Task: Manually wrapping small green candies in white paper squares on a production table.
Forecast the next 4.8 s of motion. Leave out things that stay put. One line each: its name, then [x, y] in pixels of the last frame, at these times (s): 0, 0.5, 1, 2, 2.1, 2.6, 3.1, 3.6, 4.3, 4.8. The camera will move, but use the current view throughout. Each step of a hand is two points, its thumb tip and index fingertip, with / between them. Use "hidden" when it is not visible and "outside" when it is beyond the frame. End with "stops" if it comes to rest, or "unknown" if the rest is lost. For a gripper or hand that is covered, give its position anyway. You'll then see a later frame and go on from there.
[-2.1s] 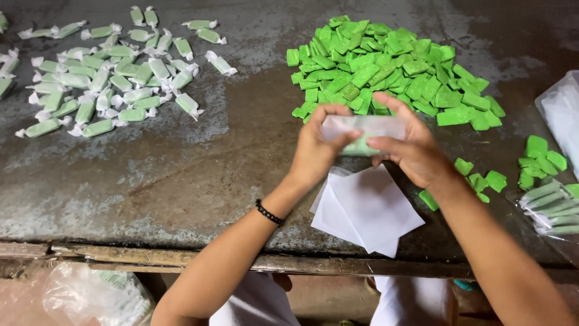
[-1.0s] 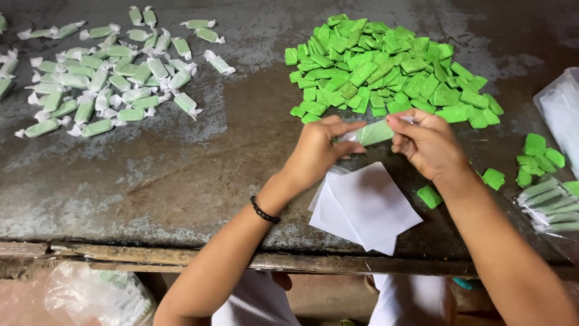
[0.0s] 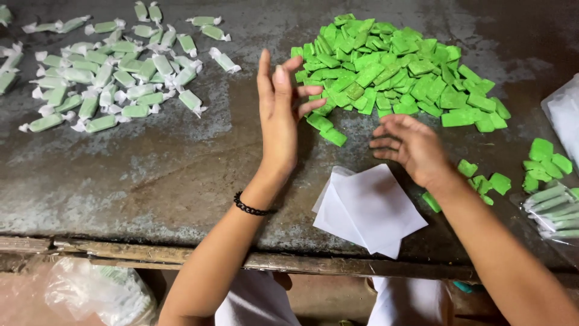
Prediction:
green candy: [385, 113] [380, 136] [402, 132] [371, 130] [370, 132] [364, 128] [364, 126] [370, 122] [363, 138] [368, 136]
white paper wrapper: [375, 206] [363, 188] [360, 164] [348, 140] [343, 130] [363, 129] [368, 126] [372, 122] [366, 127] [370, 135]
left hand: [279, 76]/[264, 53] [345, 162]/[343, 166] [337, 149]/[330, 152] [322, 126]/[327, 129] [309, 115]/[315, 118] [355, 126]/[340, 108] [348, 120]/[339, 106] [327, 107]/[327, 99] [363, 128]/[350, 109] [365, 144]/[368, 134]
right hand: [389, 124]/[381, 121] [375, 143]/[379, 126] [399, 133]/[399, 121] [382, 130]/[380, 129] [380, 131]/[379, 132] [377, 130]/[381, 124] [367, 122]/[371, 123] [373, 122]/[377, 123] [371, 136]/[390, 96] [383, 134]/[384, 126]

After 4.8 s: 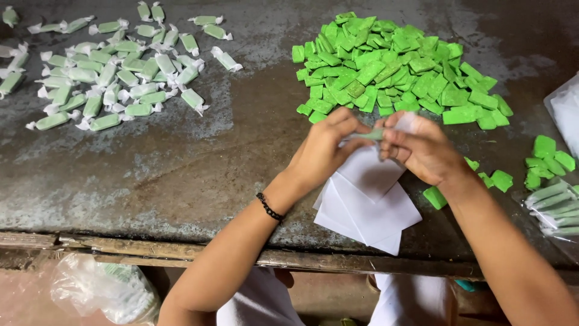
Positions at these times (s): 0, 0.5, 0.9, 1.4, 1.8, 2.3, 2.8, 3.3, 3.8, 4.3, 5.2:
green candy: [371, 135] [380, 126] [387, 141] hidden hidden hidden hidden hidden hidden hidden hidden
white paper wrapper: [373, 134] [380, 126] [387, 141] hidden hidden hidden hidden hidden hidden hidden hidden
green candy: hidden hidden hidden [451, 114] [411, 112] [367, 129] [369, 128] [369, 129] [375, 144] [378, 131] [195, 86]
white paper wrapper: hidden hidden hidden [359, 151] [349, 129] [359, 122] [371, 127] [373, 126] [375, 138] [378, 131] hidden
left hand: [368, 143]/[371, 133] [362, 131]/[369, 126] [370, 152]/[370, 149] [329, 138]/[322, 137] [334, 128]/[336, 121] [356, 125]/[348, 111] [358, 127]/[351, 112] [369, 137]/[365, 131] [373, 138]/[374, 130] [368, 138]/[375, 123] [344, 150]/[327, 128]
right hand: [386, 133]/[387, 125] [400, 117]/[400, 115] [389, 127]/[393, 128] [459, 130]/[448, 95] [416, 110]/[415, 100] [370, 136]/[399, 107] [376, 125]/[380, 122] [382, 129]/[380, 135] [385, 135]/[381, 129] [391, 122]/[392, 121] [463, 124]/[460, 122]

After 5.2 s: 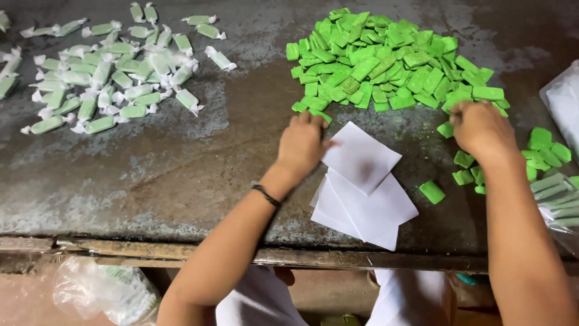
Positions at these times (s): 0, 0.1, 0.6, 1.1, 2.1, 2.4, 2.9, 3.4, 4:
green candy: [187, 87] [165, 82] stops
green candy: [447, 129] [446, 127] [413, 127] [393, 116] [359, 127] [362, 126] [367, 124] [360, 130] [367, 136]
white paper wrapper: [360, 156] [359, 155] [348, 136] [341, 132] [362, 127] [366, 126] [370, 121] [359, 120] [367, 130]
left hand: [339, 147]/[322, 126] [334, 142]/[324, 142] [313, 122]/[313, 132] [329, 127]/[329, 116] [349, 120]/[341, 105] [353, 122]/[347, 103] [360, 136]/[361, 130] [352, 123]/[321, 86] [364, 128]/[361, 117]
right hand: [457, 118]/[453, 116] [452, 131]/[456, 117] [427, 126]/[434, 117] [405, 122]/[401, 119] [366, 127]/[366, 120] [371, 129]/[374, 120] [374, 137]/[377, 127] [359, 167]/[383, 86] [370, 128]/[377, 103]

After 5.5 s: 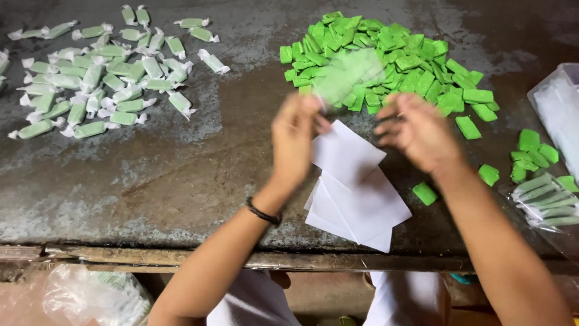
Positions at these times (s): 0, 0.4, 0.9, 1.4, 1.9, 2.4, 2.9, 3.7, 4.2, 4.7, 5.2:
green candy: [339, 81] [224, 97] [40, 122] stops
green candy: [468, 128] [462, 121] [390, 122] [369, 133] [359, 121] [353, 123] [357, 124] [358, 125] [359, 125] [357, 128] [367, 139]
white paper wrapper: [347, 152] [347, 150] [345, 144] [340, 141] [341, 113] [346, 129] [354, 125] [359, 125] [363, 122] [362, 117] [363, 135]
left hand: [310, 100]/[321, 107] [318, 135]/[307, 136] [314, 132]/[311, 139] [307, 126]/[309, 131] [325, 115]/[324, 113] [347, 113]/[343, 120] [356, 125]/[348, 112] [351, 125]/[345, 101] [356, 133]/[346, 127] [349, 121]/[343, 108] [360, 135]/[364, 130]
right hand: [401, 98]/[391, 100] [460, 128]/[473, 124] [399, 124]/[399, 111] [382, 122]/[381, 125] [375, 113]/[371, 118] [357, 130]/[376, 96] [391, 108]/[394, 105] [367, 123]/[370, 117] [369, 129]/[368, 125] [374, 126]/[386, 84] [375, 128]/[371, 123]

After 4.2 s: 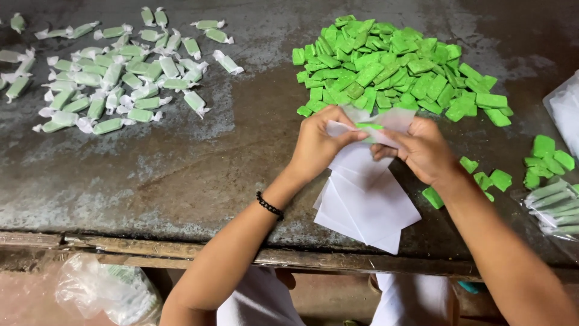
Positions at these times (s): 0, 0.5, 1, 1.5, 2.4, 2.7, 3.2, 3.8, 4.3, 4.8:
green candy: [369, 129] [368, 132] [376, 143] [372, 126] [136, 91] [28, 74] stops
white paper wrapper: [373, 126] [372, 121] [373, 139] [372, 126] hidden hidden hidden hidden hidden hidden
green candy: hidden hidden hidden hidden hidden [449, 103] [380, 113] [365, 126] [363, 123] [366, 128]
white paper wrapper: hidden hidden hidden hidden [350, 144] [346, 135] [344, 135] [347, 120] [366, 121] [367, 128]
left hand: [366, 136]/[355, 130] [359, 124]/[353, 111] [370, 139]/[374, 134] [364, 142]/[369, 120] [333, 132]/[310, 128] [330, 130]/[313, 138] [322, 129]/[311, 126] [358, 128]/[359, 121] [348, 118]/[347, 125] [359, 125]/[354, 108]
right hand: [379, 133]/[378, 129] [384, 130]/[397, 88] [385, 132]/[381, 127] [392, 121]/[388, 122] [448, 112]/[467, 83] [452, 99]/[456, 95] [397, 121]/[398, 111] [379, 128]/[377, 115] [403, 109]/[402, 92] [375, 126]/[375, 123]

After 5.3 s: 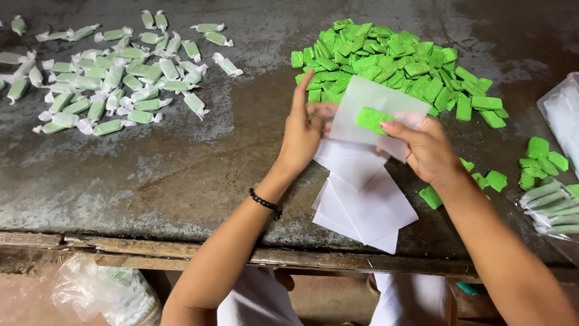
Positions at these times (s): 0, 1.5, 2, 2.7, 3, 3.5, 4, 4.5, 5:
green candy: [375, 121] [374, 131] [381, 137] [209, 140] [127, 141] stops
white paper wrapper: [377, 119] [374, 131] [381, 137] [209, 140] [127, 141] stops
green candy: [463, 108] [463, 108] [463, 108] [460, 108] [461, 111] [372, 122] [361, 133] stops
white paper wrapper: hidden hidden [340, 130] [344, 136] [344, 128] [342, 129] [334, 115] [357, 130] [362, 130]
left hand: [325, 115]/[311, 71] [360, 142]/[367, 121] [369, 154]/[364, 153] [326, 133]/[312, 138] [325, 130]/[309, 103] [326, 123]/[322, 123] [310, 109]/[322, 100] [344, 123]/[346, 125] [357, 129]/[352, 108]
right hand: [382, 123]/[383, 121] [393, 119]/[389, 117] [390, 122]/[397, 119] [450, 119]/[456, 118] [460, 119]/[465, 112] [382, 127]/[376, 115] [370, 131]/[365, 127] [363, 132]/[378, 100] [369, 122]/[372, 125]

